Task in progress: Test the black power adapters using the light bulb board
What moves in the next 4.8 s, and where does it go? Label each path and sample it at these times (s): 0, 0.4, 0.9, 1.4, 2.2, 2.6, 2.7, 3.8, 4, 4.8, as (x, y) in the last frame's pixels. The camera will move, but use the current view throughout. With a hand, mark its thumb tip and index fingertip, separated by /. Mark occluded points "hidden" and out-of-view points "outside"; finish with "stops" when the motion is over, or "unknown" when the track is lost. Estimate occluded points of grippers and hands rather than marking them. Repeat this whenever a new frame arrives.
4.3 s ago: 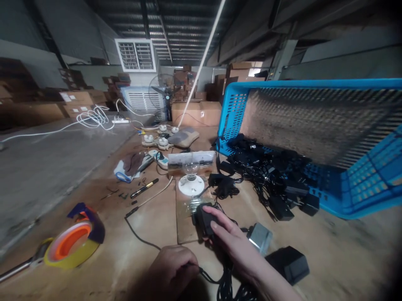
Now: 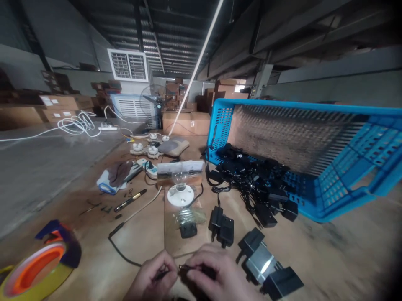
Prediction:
black test lead with connector: hidden (172, 282) (173, 283) (173, 287) (173, 291) hidden hidden (171, 279) (172, 284) (169, 287)
black power adapter: (216, 219) (216, 214) (214, 219) (192, 238) (225, 224) (225, 224) (225, 224) (225, 224) (225, 224) hidden
black power adapter: (215, 176) (215, 176) (215, 176) (215, 176) (215, 176) (215, 175) (208, 179) (207, 208) (192, 231) (226, 217)
right hand: (188, 268)/(186, 268) (193, 251)/(194, 236) (213, 229)/(212, 207) (195, 260)/(186, 220) (216, 206)/(220, 208) (221, 168)/(218, 173) (227, 178)/(218, 180) (207, 213)/(203, 205) (203, 222)/(196, 211) (225, 261)/(217, 222)

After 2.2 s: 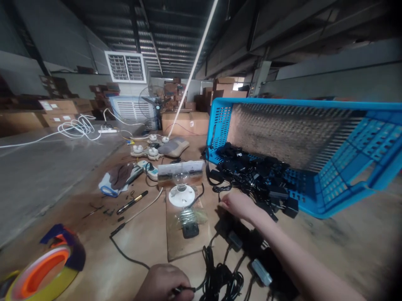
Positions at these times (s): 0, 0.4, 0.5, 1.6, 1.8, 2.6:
black test lead with connector: (178, 290) hidden hidden (175, 279) (176, 284) (174, 286)
black power adapter: (215, 176) (216, 175) (209, 179) (209, 208) (194, 231) (228, 217)
right hand: (218, 205)/(222, 208) (222, 168)/(219, 173) (228, 177)/(219, 180) (209, 213)/(205, 205) (205, 222)/(198, 211) (228, 260)/(219, 222)

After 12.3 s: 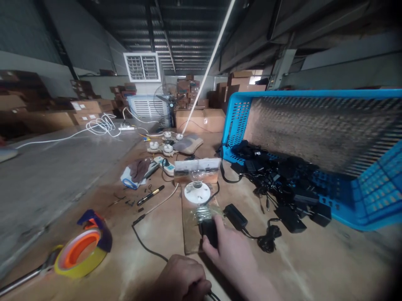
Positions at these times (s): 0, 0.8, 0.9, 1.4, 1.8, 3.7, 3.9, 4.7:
black test lead with connector: (195, 284) (199, 287) (197, 291) (190, 271) (195, 280) hidden (188, 266) (197, 279)
wide black power adapter: (209, 232) (318, 289) stops
slim black power adapter: (235, 217) (237, 215) (238, 213) (235, 222) (236, 223) (281, 248) stops
black power adapter: hidden hidden hidden hidden hidden (247, 224) (248, 229) (220, 235)
left hand: (210, 281)/(200, 293) (206, 292)/(205, 299) (205, 298)/outside (206, 269)/(197, 278) (211, 277)/(202, 282) unknown
right hand: (208, 235)/(211, 226) (282, 213)/(279, 211) (275, 223)/(272, 220) (207, 277)/(215, 292) (211, 266)/(214, 261) (221, 259)/(215, 255) (204, 280)/(209, 280) (227, 248)/(216, 213)

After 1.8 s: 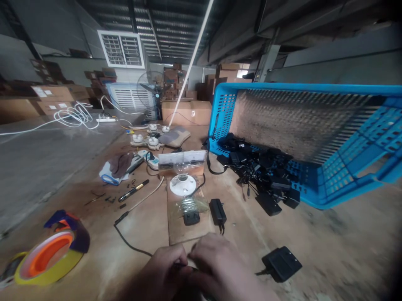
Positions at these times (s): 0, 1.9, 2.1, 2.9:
black test lead with connector: (178, 268) hidden (172, 255) (180, 266)
slim black power adapter: (218, 212) (255, 233) stops
black power adapter: hidden (228, 212) (230, 215) (203, 223)
right hand: (194, 253)/(196, 248) (203, 245)/(197, 242) (187, 266)/(192, 266) (209, 235)/(200, 203)

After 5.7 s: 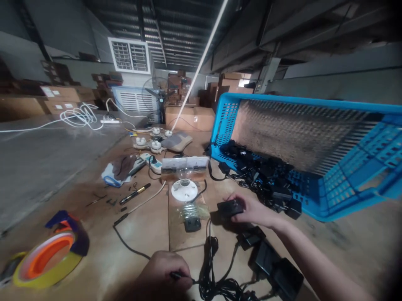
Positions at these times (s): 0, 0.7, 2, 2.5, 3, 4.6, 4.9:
black test lead with connector: (177, 275) (178, 276) hidden (152, 260) (178, 288) (179, 271) (178, 273)
black power adapter: hidden (200, 224) (238, 220) stops
black power adapter: hidden hidden hidden (216, 210) (216, 213) (195, 234) (195, 234)

